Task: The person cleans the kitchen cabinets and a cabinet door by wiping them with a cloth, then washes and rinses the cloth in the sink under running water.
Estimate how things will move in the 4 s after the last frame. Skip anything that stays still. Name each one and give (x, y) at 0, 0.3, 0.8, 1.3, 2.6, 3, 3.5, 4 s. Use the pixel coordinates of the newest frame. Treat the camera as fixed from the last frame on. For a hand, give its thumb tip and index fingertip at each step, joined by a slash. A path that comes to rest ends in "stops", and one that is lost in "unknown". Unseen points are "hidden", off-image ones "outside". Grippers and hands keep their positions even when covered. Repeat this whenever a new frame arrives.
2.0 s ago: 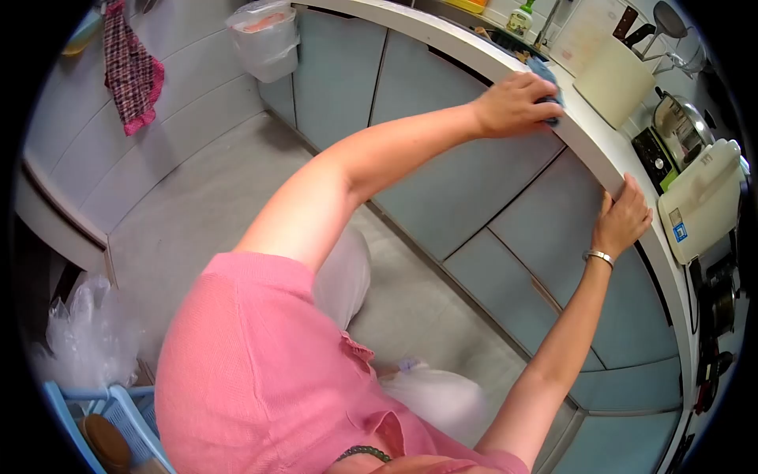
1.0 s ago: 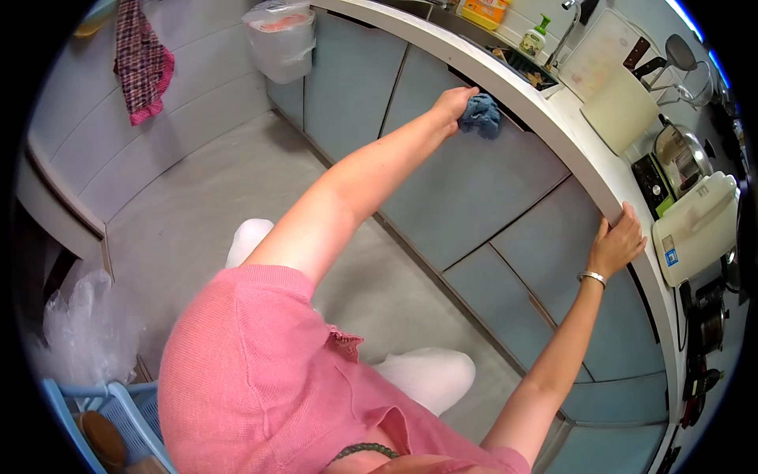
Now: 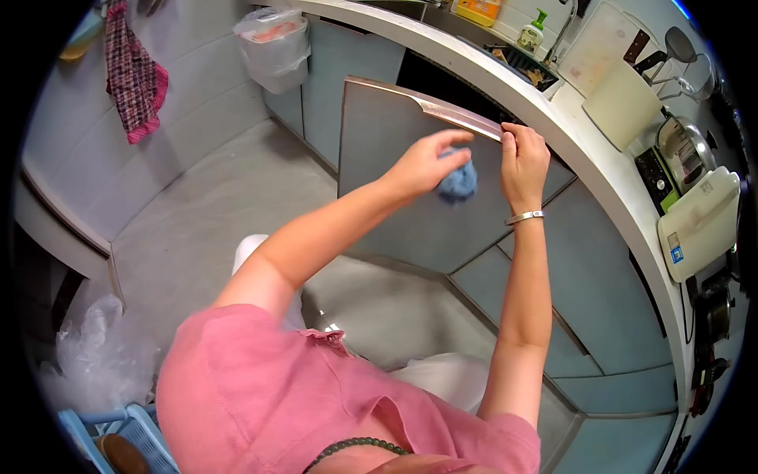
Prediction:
blue cleaning cloth: (456, 178) (331, 184) (412, 133) (409, 156) (458, 106) (540, 175) (417, 114) (499, 134)
grey-blue cabinet door with embossed metal backing: (426, 196) (418, 212) (422, 214) (464, 164) stops
left hand: (469, 153)/(476, 149) (321, 148)/(339, 140) (426, 128)/(433, 118) (391, 140)/(407, 136) (439, 129)/(444, 105) (526, 195)/(542, 176) (418, 138)/(420, 120) (489, 154)/(506, 139)
right hand: (508, 133)/(506, 129) (519, 146)/(515, 150) (499, 140)/(508, 150) (439, 180)/(444, 151) (468, 140)/(469, 119) (525, 197)/(550, 182) (420, 134)/(422, 128) (499, 161)/(518, 146)

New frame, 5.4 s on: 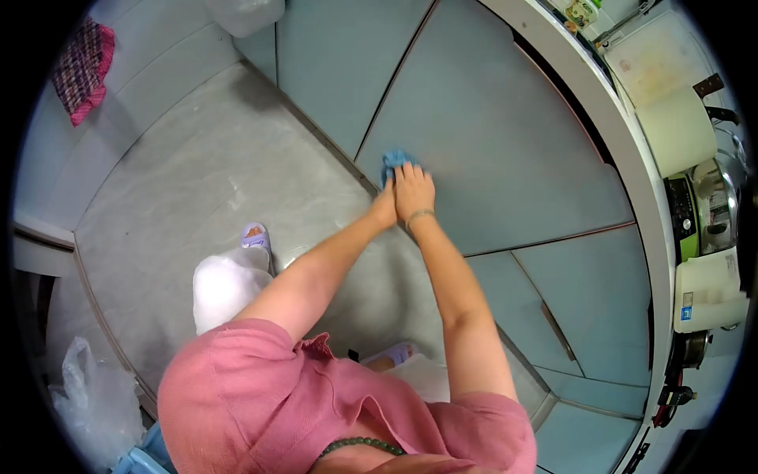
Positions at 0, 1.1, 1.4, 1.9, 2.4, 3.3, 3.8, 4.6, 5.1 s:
blue cleaning cloth: (397, 166) (486, 231) (585, 217) (467, 227) (393, 72) (456, 259) (380, 169) (436, 247) (439, 210)
left hand: (409, 193)/(401, 170) (474, 258)/(492, 247) (568, 246)/(585, 237) (451, 252)/(458, 244) (418, 114)/(399, 82) (457, 286)/(464, 266) (411, 188)/(404, 170) (441, 243)/(436, 246) (432, 192)/(440, 212)
right hand: (400, 182)/(399, 168) (481, 259)/(496, 243) (562, 250)/(599, 240) (458, 253)/(472, 232) (394, 95)/(393, 81) (458, 273)/(459, 261) (389, 172)/(389, 164) (457, 266)/(461, 248) (463, 271)/(467, 257)

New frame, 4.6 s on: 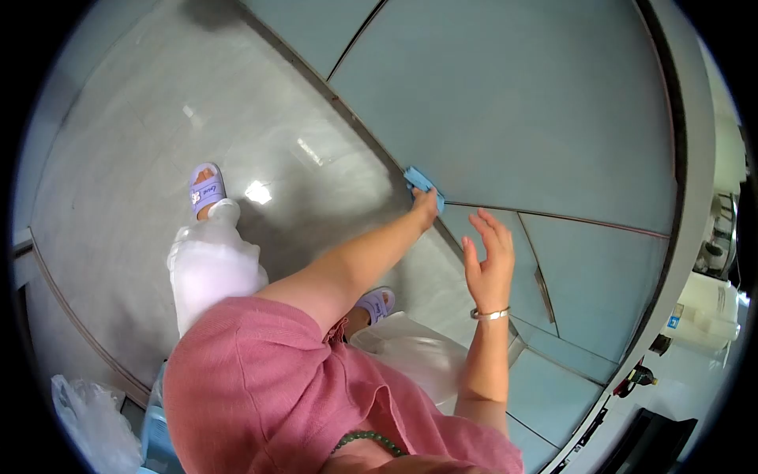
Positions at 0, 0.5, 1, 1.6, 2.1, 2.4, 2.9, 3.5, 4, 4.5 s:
blue cleaning cloth: (423, 188) (440, 156) hidden hidden hidden hidden hidden (424, 256) outside (665, 287)
grey-blue cabinet door with embossed metal backing: (503, 101) (503, 101) (503, 101) (503, 101) (503, 101) (491, 96) (476, 279) (503, 334) (509, 320) (500, 344)
left hand: (429, 185)/(422, 187) (436, 133)/(440, 157) unknown
right hand: (467, 241)/(475, 218) (473, 246)/(480, 229) (458, 199)/(468, 178) (505, 172)/(516, 156) (658, 86)/(640, 73) (670, 86)/(658, 76) (643, 359)/(628, 372) (597, 473)/(603, 441) outside outside

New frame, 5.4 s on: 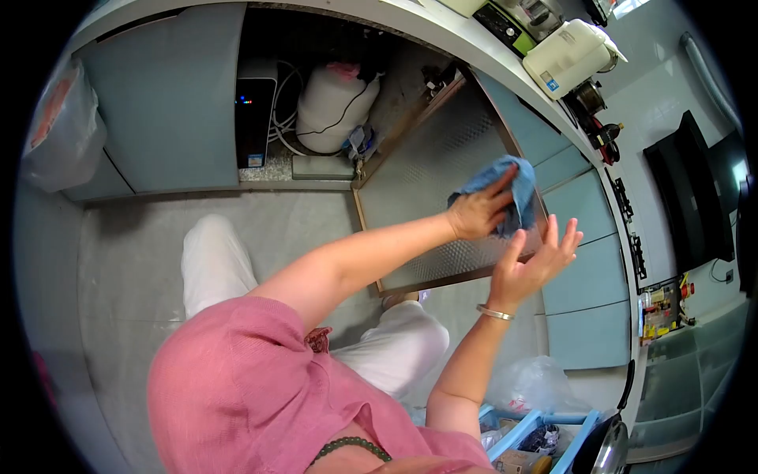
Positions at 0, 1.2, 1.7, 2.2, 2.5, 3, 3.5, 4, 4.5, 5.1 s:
blue cleaning cloth: (503, 192) (473, 194) (432, 103) (375, 172) (362, 189) (389, 235) (388, 162) (358, 191) (380, 263) (441, 272)
grey-blue cabinet door with embossed metal backing: (444, 184) (443, 192) (449, 201) stops
left hand: (502, 219)/(521, 197) (474, 219)/(479, 194) (450, 130)/(452, 105) (392, 192)/(388, 174) (376, 202)/(372, 190) (393, 240)/(389, 231) (411, 191)/(408, 179) (377, 201)/(373, 197) (395, 275)/(392, 273) (432, 284)/(431, 276)
right hand: (527, 231)/(556, 220) (489, 213)/(501, 188) (413, 113)/(430, 91) (356, 189)/(367, 173) (347, 197)/(357, 188) (362, 247)/(377, 234) (371, 186)/(387, 163) (346, 196)/(356, 188) (364, 269)/(378, 262) (467, 251)/(472, 242)

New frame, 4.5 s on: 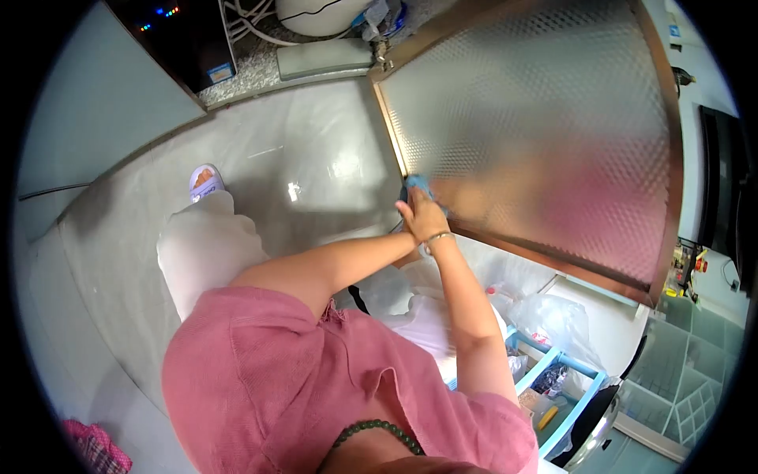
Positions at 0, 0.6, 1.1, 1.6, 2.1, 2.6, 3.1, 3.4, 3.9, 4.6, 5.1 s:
blue cleaning cloth: (417, 188) (509, 236) (571, 230) (609, 218) (525, 45) (412, 49) (444, 74) (464, 110) (406, 137) (365, 75) (302, 87)
grey-blue cabinet door with embossed metal backing: (533, 148) (533, 148) (533, 148) (563, 136) (553, 126) (542, 132) stops
left hand: (437, 203)/(431, 198) (495, 249)/(496, 238) (560, 274)/(589, 262) (589, 252)/(620, 226) (546, 74)/(543, 54) (427, 47)/(420, 40) (459, 109)/(458, 89) (480, 117)/(472, 114) (414, 208)/(408, 169) (153, 31)/outside (146, 75)/(133, 29)
right hand: (399, 203)/(415, 187) (571, 269)/(582, 260) (596, 283)/(614, 274) (581, 289)/(598, 287) (557, 219)/(579, 205) (534, 224)/(549, 204) (528, 157)/(539, 133) (485, 117)/(490, 94) (438, 100)/(406, 86) (416, 39)/(385, 23) (360, 38)/(309, 30)

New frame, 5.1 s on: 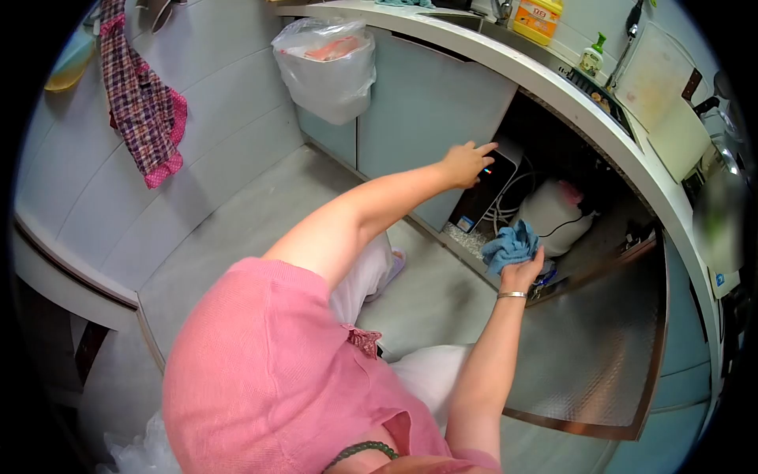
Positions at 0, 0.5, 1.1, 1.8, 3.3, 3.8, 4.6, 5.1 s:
blue cleaning cloth: (509, 246) (457, 193) (458, 88) (391, 90) (483, 80) (426, 193) (376, 113) (392, 189)
left hand: (478, 183)/(489, 164) (432, 174)/(432, 166) (457, 113)/(453, 92) (413, 119)/(398, 100) (480, 107)/(481, 89) (413, 204)/(419, 194) (382, 132)/(371, 117) (407, 199)/(402, 191)
right hand: (540, 245)/(528, 227) (481, 198)/(479, 192) (451, 112)/(459, 98) (380, 104)/(388, 92) (483, 115)/(489, 98) (424, 219)/(430, 202) (371, 129)/(371, 120) (395, 200)/(391, 193)

